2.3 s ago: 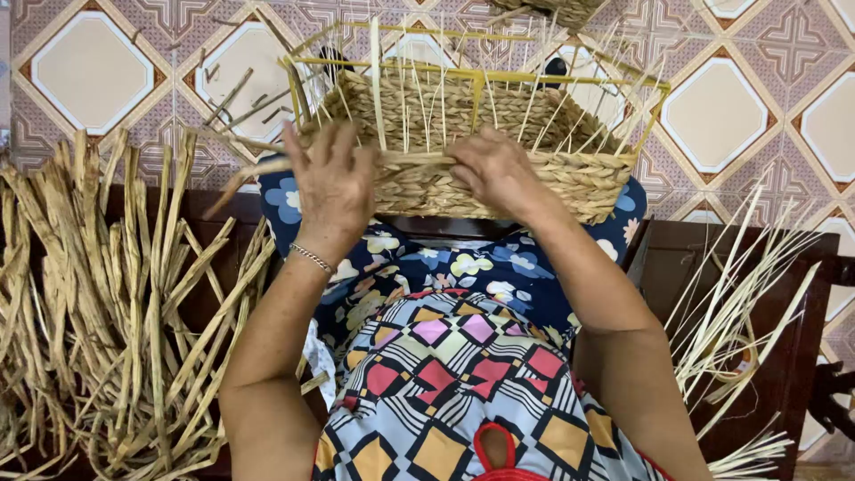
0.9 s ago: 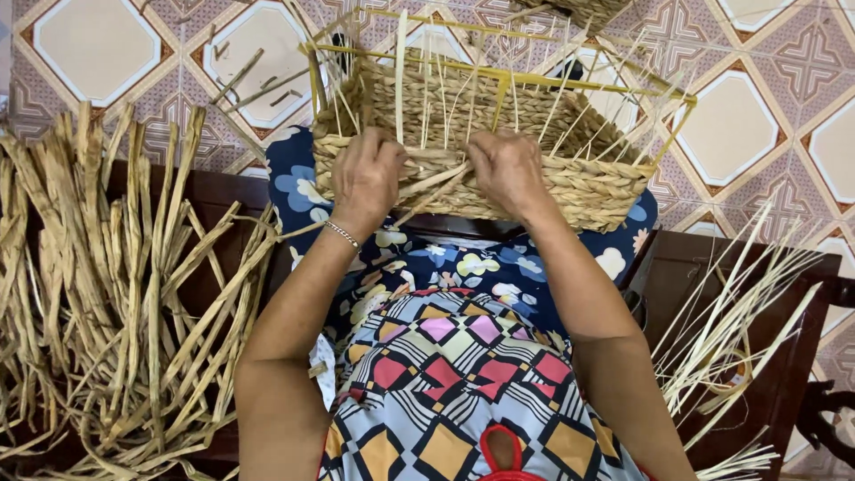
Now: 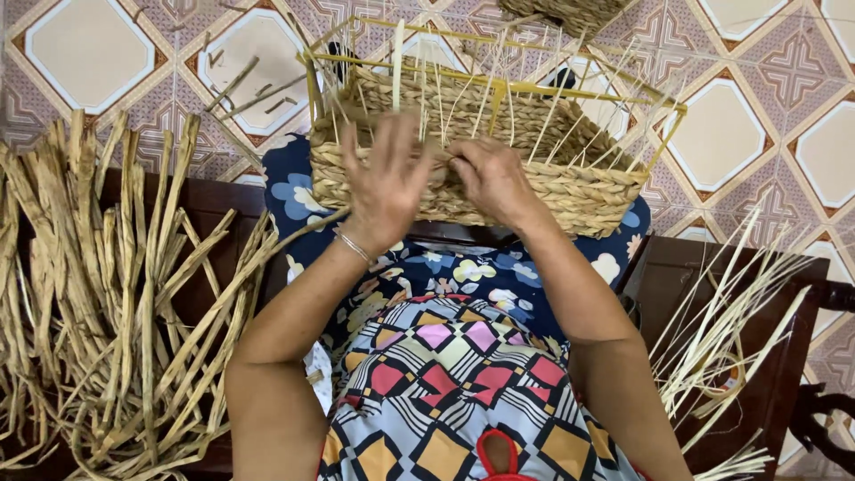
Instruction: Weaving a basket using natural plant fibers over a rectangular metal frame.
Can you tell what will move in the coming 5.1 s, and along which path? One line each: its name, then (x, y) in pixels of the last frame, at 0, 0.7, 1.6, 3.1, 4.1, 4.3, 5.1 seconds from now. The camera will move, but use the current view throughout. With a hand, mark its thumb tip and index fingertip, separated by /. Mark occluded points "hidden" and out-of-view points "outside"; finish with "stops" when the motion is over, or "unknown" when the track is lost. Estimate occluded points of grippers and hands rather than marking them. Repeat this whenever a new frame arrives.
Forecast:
rectangular woven basket on yellow metal frame: (484, 140) (486, 138) (467, 163) (476, 149) (492, 142) stops
long tan dried fiber strand: hidden hidden hidden (282, 209) (299, 203) (298, 201) (288, 244)
short brownish dried fiber strand: (367, 123) (399, 109) (404, 172) (289, 162) (343, 149) (341, 149) (347, 193)
left hand: (421, 157)/(425, 138) (440, 179)/(447, 178) (379, 170)/(359, 164) (414, 172)/(405, 142) (424, 215)/(414, 186) (384, 212)/(376, 216) (422, 149)/(423, 151)
right hand: (450, 166)/(446, 154) (453, 148)/(459, 146) (449, 149)/(451, 144) (463, 159)/(464, 156) (456, 143)/(467, 116) (448, 154)/(440, 142) (454, 159)/(450, 156)

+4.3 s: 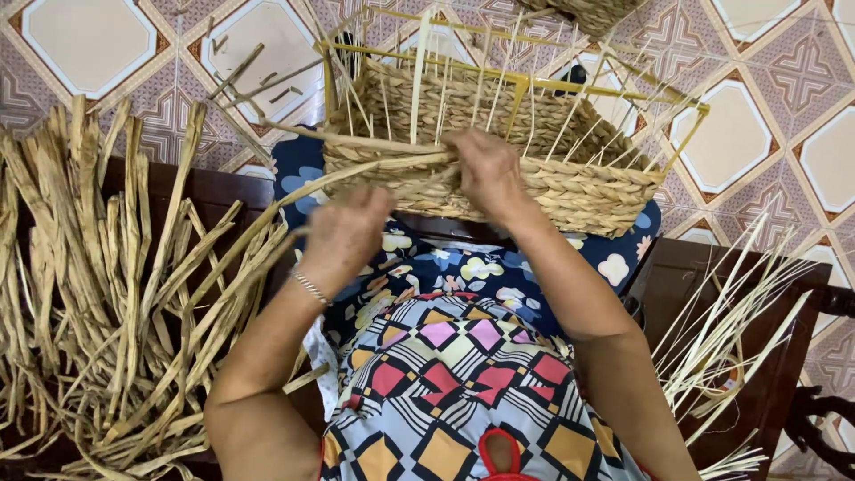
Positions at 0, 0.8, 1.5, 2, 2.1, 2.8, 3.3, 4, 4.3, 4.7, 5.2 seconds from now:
long tan dried fiber strand: (301, 190) (289, 233) (394, 223) (352, 242) (348, 240) (282, 254) (306, 177) (262, 109) (286, 40) (250, 99) (233, 92)
short brownish dried fiber strand: (347, 139) (351, 184) (409, 188) (393, 193) (386, 194) (322, 166) (292, 175) (390, 160) (308, 172) (325, 226) (378, 217)
left hand: (388, 205)/(379, 209) (429, 143)/(429, 145) (392, 159)/(390, 120) (384, 168)/(385, 173) (380, 165)/(369, 167) (401, 173)/(398, 175) (407, 172)/(409, 149) (362, 157)/(367, 142) (416, 135)/(409, 130) (415, 183)/(421, 179) (385, 148)/(385, 122)
right hand: (455, 150)/(448, 137) (461, 155)/(457, 152) (459, 157)/(452, 157) (447, 142)/(449, 154) (446, 140)/(449, 146) (454, 166)/(436, 152) (440, 148)/(432, 141) (439, 150)/(439, 148) (441, 152)/(441, 150) (425, 157)/(425, 136) (422, 150)/(425, 153)

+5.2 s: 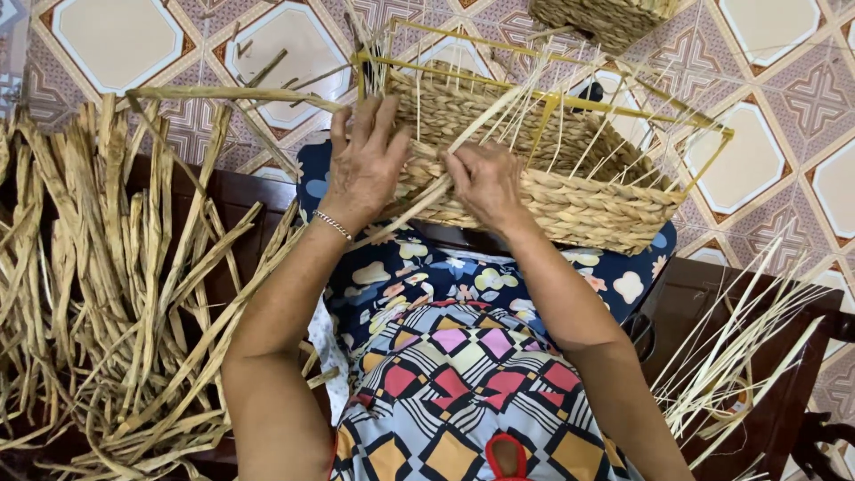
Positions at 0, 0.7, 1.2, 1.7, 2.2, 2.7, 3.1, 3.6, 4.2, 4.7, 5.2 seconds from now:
long tan dried fiber strand: (261, 94) (255, 235) (248, 191) (238, 179) (239, 188) (300, 288) (345, 251) (341, 258) (277, 264) (283, 140) (334, 193)
short brownish dried fiber strand: (394, 220) (415, 217) (428, 192) (413, 176) (379, 70) (372, 130) (385, 131) (393, 162) (361, 141) (380, 173) (397, 202)
left hand: (405, 153)/(406, 128) (421, 184)/(412, 182) (424, 191)/(405, 172) (408, 195)/(390, 184) (413, 157)/(413, 149) (406, 174)/(422, 174) (386, 153)/(386, 117) (383, 173)/(375, 171) (375, 211)/(378, 192) (402, 147)/(396, 142) (397, 163)/(399, 158)
right hand: (440, 156)/(443, 160) (451, 149)/(453, 152) (441, 139)/(476, 101) (442, 160)/(436, 149) (448, 155)/(443, 146) (435, 154)/(427, 151) (425, 171)/(427, 157) (434, 144)/(444, 159) (426, 146)/(419, 135) (426, 155)/(425, 149) (431, 145)/(423, 143)

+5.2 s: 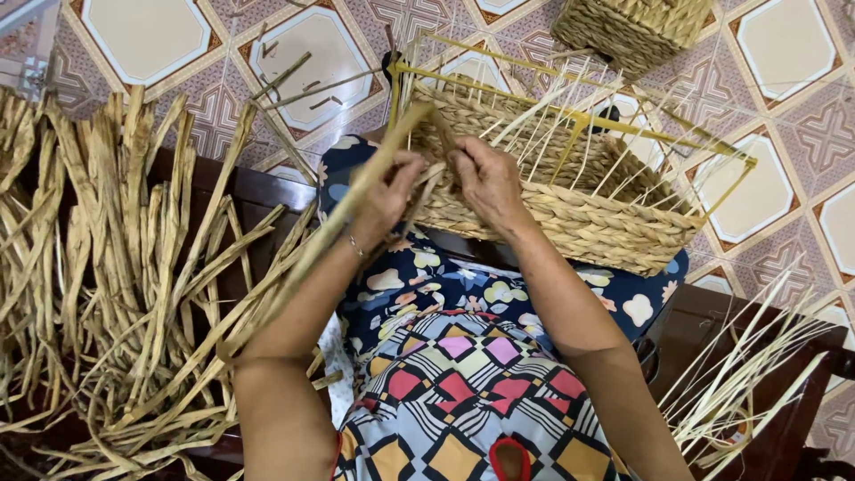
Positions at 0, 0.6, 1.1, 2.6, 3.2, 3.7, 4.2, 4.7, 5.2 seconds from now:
rectangular woven basket on yellow metal frame: (548, 167) (546, 174) (544, 171) (546, 174) (559, 174) (557, 177) (555, 176) (555, 174) (474, 157)
long tan dried fiber strand: (354, 194) (277, 164) (278, 196) (302, 192) (341, 211) (387, 233) (387, 238) (383, 225) (373, 227)
short brownish dried fiber strand: (414, 207) (399, 238) (403, 232) (405, 126) (404, 144) (398, 154) (400, 163) hidden hidden
left hand: (418, 168)/(420, 164) (403, 158)/(399, 133) (394, 164)/(379, 160) (427, 208)/(434, 188) (422, 178)/(432, 178) (408, 169)/(402, 118) (400, 159)/(388, 169) (389, 158)/(374, 134) (315, 156)/(322, 149)
right hand: (452, 154)/(444, 151) (428, 162)/(434, 169) (437, 145)/(446, 133) (436, 156)/(442, 149) (435, 155)/(429, 146) (420, 156)/(425, 157) (433, 147)/(435, 154) (508, 202)/(514, 180) (716, 346)/(714, 340)

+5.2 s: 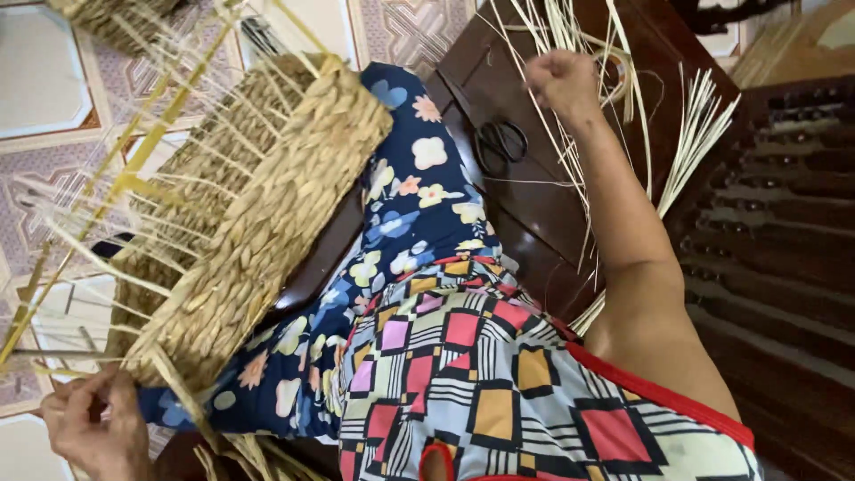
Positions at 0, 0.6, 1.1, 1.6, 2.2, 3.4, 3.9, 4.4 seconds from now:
rectangular woven basket on yellow metal frame: (220, 214) (220, 187) (209, 202) (199, 216) (219, 188) (172, 232) (156, 246) (164, 235)
long tan dried fiber strand: (200, 421) (200, 421) (200, 421) (200, 421) (200, 421) (104, 465) (81, 474) outside
thin pale stick: hidden hidden hidden (624, 93) hidden (98, 286) (64, 296) hidden
left hand: (121, 394)/(117, 384) (122, 371)/(116, 369) unknown
right hand: (531, 69)/(526, 66) (544, 181)/(544, 174) (626, 102)/(624, 102) (631, 68)/(636, 71) (329, 108)/(319, 93) (76, 284)/(79, 283) (138, 351)/(98, 349) (118, 320)/(90, 312)

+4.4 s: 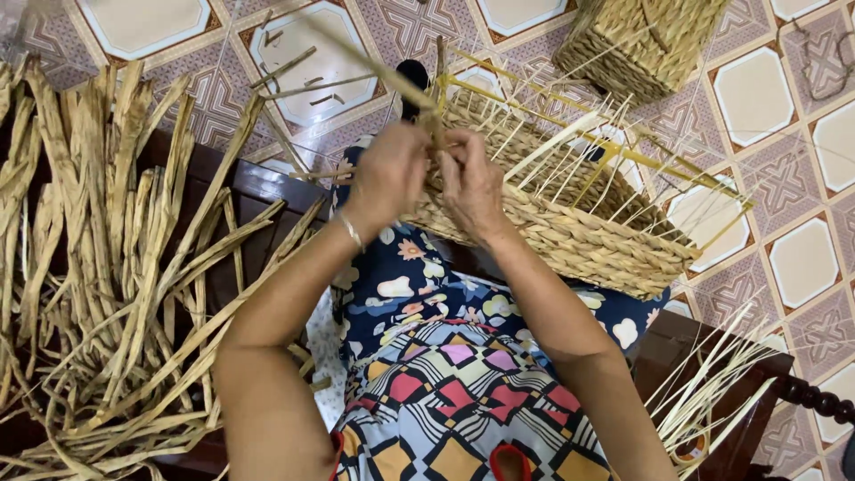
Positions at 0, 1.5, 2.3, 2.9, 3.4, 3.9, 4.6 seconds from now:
long tan dried fiber strand: (367, 64) (350, 135) (341, 215) (531, 312) (526, 317) (501, 318) (512, 328)
short brownish dried fiber strand: hidden (372, 187) (362, 182) (370, 147) (364, 108) hidden hidden
left hand: (423, 153)/(425, 142) (349, 127)/(342, 111) (444, 307)/(468, 299) (415, 163)/(405, 142) (402, 129)/(407, 135) (422, 125)/(421, 115) (432, 135)/(438, 140)
right hand: (442, 152)/(451, 134) (431, 161)/(432, 134) (430, 169)/(430, 180) (462, 179)/(466, 186) (459, 180)/(460, 193) (432, 208)/(453, 206) (450, 136)/(467, 101)

